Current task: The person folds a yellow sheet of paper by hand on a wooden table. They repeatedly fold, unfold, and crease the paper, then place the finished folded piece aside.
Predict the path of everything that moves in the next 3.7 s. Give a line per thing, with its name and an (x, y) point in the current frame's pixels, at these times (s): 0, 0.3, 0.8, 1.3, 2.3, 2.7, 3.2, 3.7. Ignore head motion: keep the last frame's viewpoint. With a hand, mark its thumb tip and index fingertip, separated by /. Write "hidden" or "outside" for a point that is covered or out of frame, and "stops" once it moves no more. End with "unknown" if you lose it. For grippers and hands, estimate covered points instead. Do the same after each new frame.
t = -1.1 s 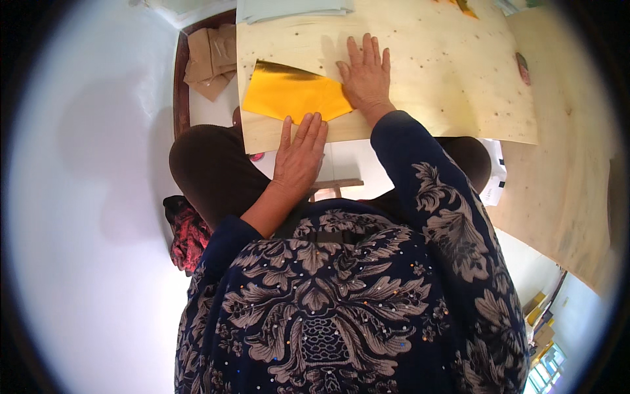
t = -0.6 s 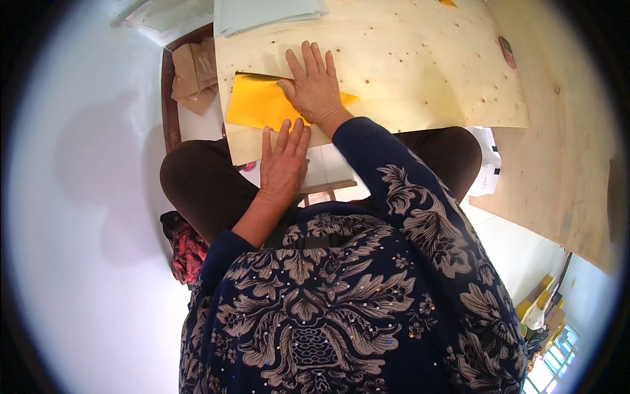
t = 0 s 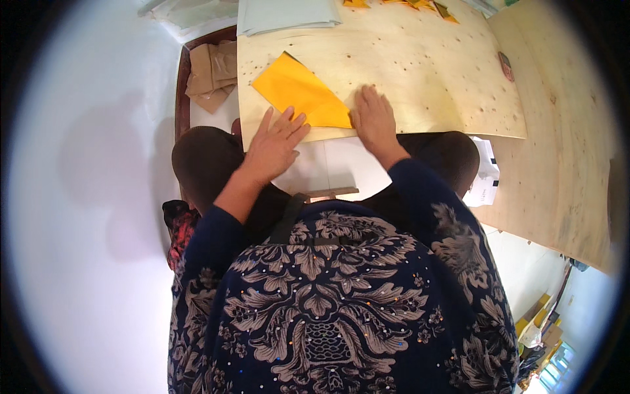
yellow foil paper sheet: (300, 94) (308, 96) (306, 109) (327, 120) (393, 138) (392, 138) (370, 166) (362, 178)
left hand: (294, 152)/(307, 126) (290, 149)/(304, 126) (295, 145)/(296, 147) (318, 134)/(312, 134) (347, 166)/(348, 159) (344, 166)/(343, 163) (353, 181)/(346, 174) (350, 179)/(343, 171)
right hand: (350, 111)/(354, 93) (359, 130)/(362, 134) (340, 151)/(338, 154) (373, 151)/(373, 146) (354, 166)/(360, 160) (360, 165)/(367, 163) (361, 170)/(368, 155) (365, 165)/(372, 165)

